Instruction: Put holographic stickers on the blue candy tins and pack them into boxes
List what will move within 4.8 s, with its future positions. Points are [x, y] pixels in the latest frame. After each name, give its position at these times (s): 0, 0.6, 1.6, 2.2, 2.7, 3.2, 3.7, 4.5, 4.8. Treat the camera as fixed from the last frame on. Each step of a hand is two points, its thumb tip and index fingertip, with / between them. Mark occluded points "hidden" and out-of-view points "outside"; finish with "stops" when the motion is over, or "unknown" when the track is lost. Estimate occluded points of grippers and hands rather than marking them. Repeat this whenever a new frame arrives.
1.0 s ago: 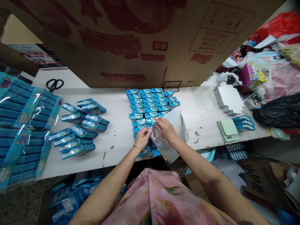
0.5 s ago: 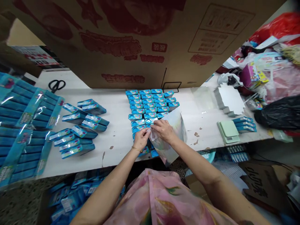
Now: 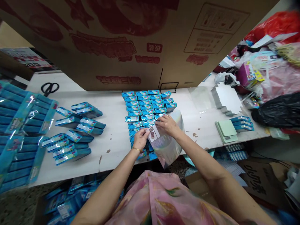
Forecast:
holographic sticker sheet: [167, 140] [173, 135] [176, 139] [176, 139] [179, 138] [176, 143] [176, 134] stops
holographic sticker strip: hidden [167, 133] [137, 157] [139, 156] stops
holographic sticker strip: hidden hidden hidden hidden hidden hidden [164, 133] [134, 147] [136, 146]
left hand: [150, 131]/[150, 129] [153, 125]/[152, 120] [129, 159]/[126, 156] [129, 159]/[128, 156] [157, 129]/[155, 123] [166, 120]/[165, 119] [149, 125]/[149, 122] [128, 147]/[124, 143] [130, 146]/[127, 142]
right hand: [158, 126]/[155, 123] [170, 132]/[169, 134] [138, 155]/[139, 158] [143, 155]/[142, 151] [171, 131]/[167, 126] [175, 123]/[172, 121] [169, 132]/[169, 134] [140, 143]/[140, 146] [143, 146]/[141, 141]

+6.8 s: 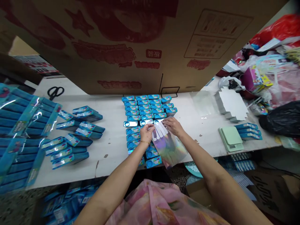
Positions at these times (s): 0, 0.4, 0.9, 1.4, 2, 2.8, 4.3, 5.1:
holographic sticker sheet: [169, 144] [170, 144] [169, 139] [170, 136] [168, 135] [168, 135] [171, 138] [169, 136]
holographic sticker strip: hidden hidden hidden [158, 132] [128, 151] [131, 144] [131, 142] [131, 142]
left hand: [155, 127]/[154, 126] [155, 126]/[156, 122] [159, 124]/[160, 125] [149, 124]/[151, 121] [124, 151]/[122, 147] [123, 145]/[127, 141] [158, 120]/[158, 122] [129, 144]/[128, 140]
right hand: [165, 124]/[161, 122] [164, 121]/[163, 123] [166, 123]/[161, 122] [167, 131]/[166, 132] [135, 147]/[136, 150] [140, 148]/[136, 142] [165, 124]/[164, 124] [140, 139]/[142, 141]

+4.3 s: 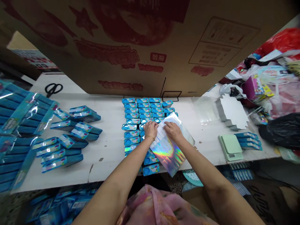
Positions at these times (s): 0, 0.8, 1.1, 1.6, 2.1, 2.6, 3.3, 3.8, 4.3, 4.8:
holographic sticker strip: hidden [134, 147] [127, 147] [130, 142] hidden hidden hidden [132, 142] [132, 142] hidden
holographic sticker strip: hidden hidden hidden hidden hidden hidden [159, 129] [128, 134] [127, 135] hidden
left hand: [158, 125]/[158, 126] [127, 150]/[126, 145] [119, 149]/[117, 145] [122, 144]/[120, 141] [125, 137]/[127, 135] [160, 126]/[159, 126] [148, 123]/[153, 126] [122, 136]/[121, 132] [124, 136]/[122, 133] [138, 125]/[139, 123]
right hand: [166, 129]/[164, 129] [139, 145]/[141, 147] [132, 146]/[132, 148] [133, 140]/[133, 142] [139, 148]/[136, 140] [166, 123]/[162, 119] [161, 129]/[162, 131] [134, 131]/[135, 135] [134, 134]/[135, 134] [144, 137]/[141, 131]

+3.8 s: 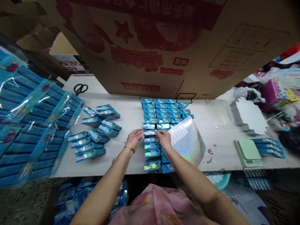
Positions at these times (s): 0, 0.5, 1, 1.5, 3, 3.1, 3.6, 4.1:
holographic sticker sheet: [187, 141] [187, 141] [187, 141] [186, 149] [182, 144] [182, 144] [182, 144] [184, 146]
left hand: [145, 133]/[143, 130] [144, 134]/[141, 131] [158, 124]/[159, 123] [180, 125]/[179, 126] [140, 126]/[138, 123] [140, 125]/[137, 122] [138, 129]/[141, 124] [154, 127]/[155, 123]
right hand: [156, 130]/[156, 133] [153, 132]/[153, 133] [164, 136]/[160, 130] [188, 125]/[184, 121] [149, 126]/[149, 128] [149, 126]/[148, 127] [151, 130]/[150, 124] [185, 129]/[181, 125]

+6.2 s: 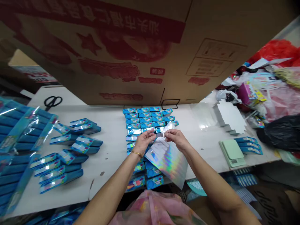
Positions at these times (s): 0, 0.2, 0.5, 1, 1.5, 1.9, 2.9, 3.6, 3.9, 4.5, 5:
holographic sticker sheet: [169, 156] [169, 156] [169, 156] [169, 156] [169, 156] [173, 152] [167, 147] [167, 147] [167, 147] [182, 154] [168, 150]
holographic sticker strip: [159, 134] [145, 135] [131, 135] [133, 133] hidden hidden hidden [133, 133] [133, 133] hidden hidden
holographic sticker strip: hidden hidden hidden hidden hidden hidden [141, 131] [130, 127] [132, 126] hidden hidden
left hand: [156, 135]/[155, 131] [140, 137]/[138, 132] [126, 133]/[122, 129] [126, 133]/[126, 129] [143, 128]/[144, 126] [167, 128]/[166, 129] [136, 131]/[135, 129] [123, 129]/[123, 125] [123, 132]/[126, 126] [172, 136]/[172, 137] [164, 135]/[165, 130]
right hand: [165, 134]/[165, 135] [150, 135]/[150, 136] [136, 132]/[136, 134] [137, 132]/[136, 130] [162, 129]/[157, 127] [170, 128]/[167, 125] [146, 130]/[147, 131] [135, 127]/[134, 125] [144, 129]/[140, 127] [178, 129]/[172, 126] [170, 127]/[164, 123]

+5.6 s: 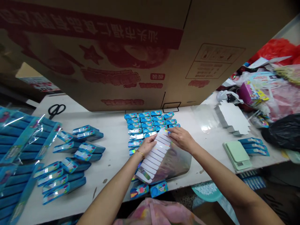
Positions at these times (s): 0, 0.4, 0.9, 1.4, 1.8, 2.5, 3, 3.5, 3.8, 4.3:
holographic sticker sheet: [163, 157] [160, 155] [160, 155] [160, 155] [160, 155] [164, 157] [168, 156] [181, 163] [175, 179] [173, 184]
holographic sticker strip: [166, 132] [150, 136] [128, 131] [130, 126] [131, 126] hidden hidden hidden hidden hidden
left hand: [158, 142]/[160, 134] [137, 133]/[144, 132] [124, 131]/[121, 128] [126, 125]/[124, 122] [124, 132]/[127, 128] [136, 169]/[129, 161] [149, 172]/[126, 159] [156, 179]/[152, 166] [161, 189]/[162, 183] [142, 191]/[143, 187]
right hand: [171, 138]/[168, 138] [156, 132]/[156, 134] [134, 128]/[135, 130] [136, 124]/[136, 124] [142, 128]/[139, 125] [170, 137]/[172, 138] [189, 137]/[187, 134] [203, 140]/[199, 127] [190, 174]/[184, 157] [199, 155]/[196, 157]

